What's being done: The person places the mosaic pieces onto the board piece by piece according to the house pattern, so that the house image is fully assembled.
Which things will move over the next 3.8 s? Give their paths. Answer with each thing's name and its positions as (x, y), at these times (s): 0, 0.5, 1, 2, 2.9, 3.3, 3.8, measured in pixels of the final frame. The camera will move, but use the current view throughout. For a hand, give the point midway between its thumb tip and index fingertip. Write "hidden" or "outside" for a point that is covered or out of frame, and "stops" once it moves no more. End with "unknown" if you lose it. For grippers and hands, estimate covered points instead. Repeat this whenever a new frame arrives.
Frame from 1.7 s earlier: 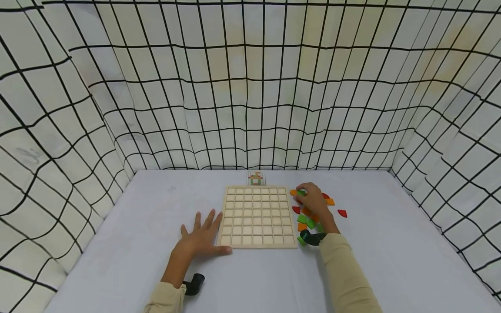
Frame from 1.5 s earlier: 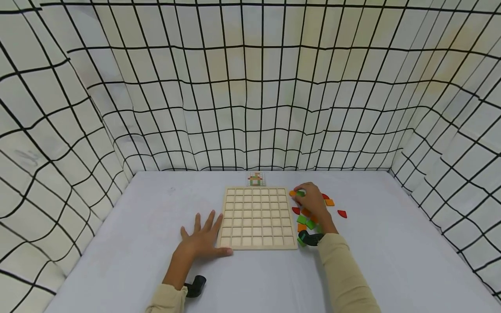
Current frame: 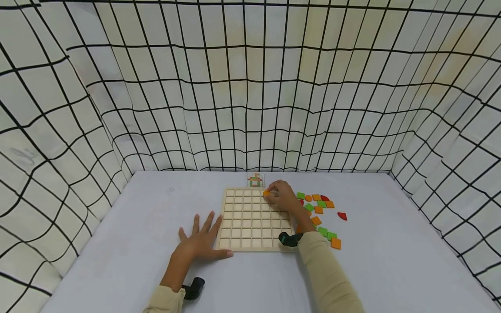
orange round tile: (267, 194) (260, 192) stops
right hand: (257, 193) (250, 193) (247, 191) (248, 191) (261, 188) (286, 185) (297, 193)

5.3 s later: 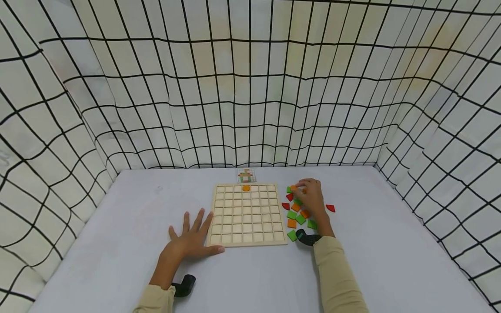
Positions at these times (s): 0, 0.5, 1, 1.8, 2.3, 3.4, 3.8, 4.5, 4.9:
orange round tile: (294, 189) (274, 189) (261, 190) (254, 188) stops
orange square tile: (306, 191) (306, 191) (306, 191) (306, 191) (306, 191) (306, 191) (306, 190) (304, 191) (294, 189)
right hand: (284, 189) (264, 189) (251, 190) (245, 186) (246, 186) (283, 184) (296, 190) (294, 191) (284, 189)

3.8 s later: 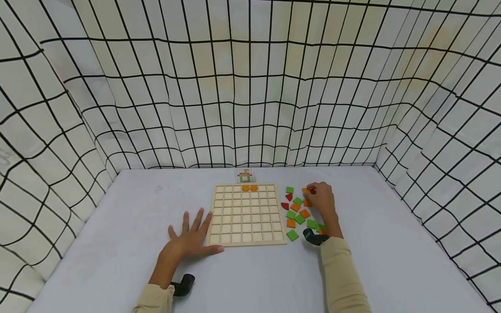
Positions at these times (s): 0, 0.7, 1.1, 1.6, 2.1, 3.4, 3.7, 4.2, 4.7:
orange square tile: (305, 190) (303, 191) (294, 189) (274, 190) (258, 193) (246, 194) stops
right hand: (296, 190) (294, 191) (284, 189) (263, 190) (247, 193) (236, 194) (236, 194) (236, 193) (242, 191)

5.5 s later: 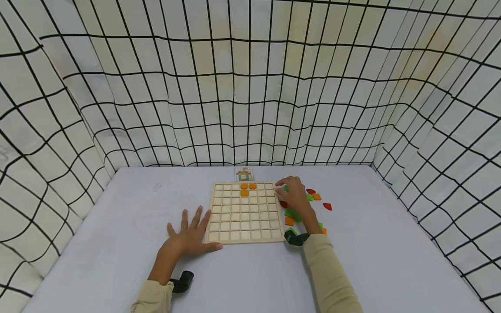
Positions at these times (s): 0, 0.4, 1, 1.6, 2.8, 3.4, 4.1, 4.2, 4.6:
red quarter-circle tile: (283, 204) (283, 204) (283, 204) (283, 204) (285, 200) (285, 201) (283, 198) (281, 197) (259, 197)
right hand: (266, 187) (274, 190) (274, 199) (277, 195) (272, 200) (275, 201) (274, 199) (270, 198) (250, 198)

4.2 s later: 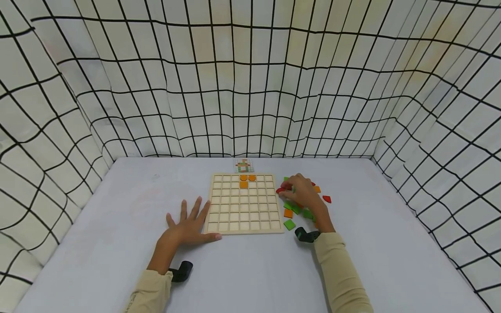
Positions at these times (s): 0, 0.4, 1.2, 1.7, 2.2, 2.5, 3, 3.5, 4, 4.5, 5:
red quarter-circle tile: (280, 190) (259, 189) (229, 190) stops
right hand: (270, 191) (249, 191) (219, 190) (217, 191) (216, 192) (218, 190) (238, 184) (273, 176) (299, 177) (298, 185) (298, 188)

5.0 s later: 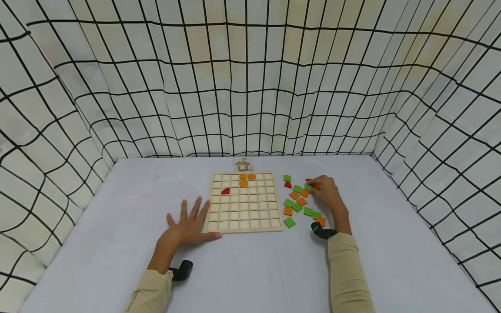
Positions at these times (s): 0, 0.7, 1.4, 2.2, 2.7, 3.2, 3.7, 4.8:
green square tile: (308, 187) (307, 184) (285, 182) (251, 185) (237, 189) stops
right hand: (298, 186) (296, 183) (274, 181) (241, 186) (227, 188) stops

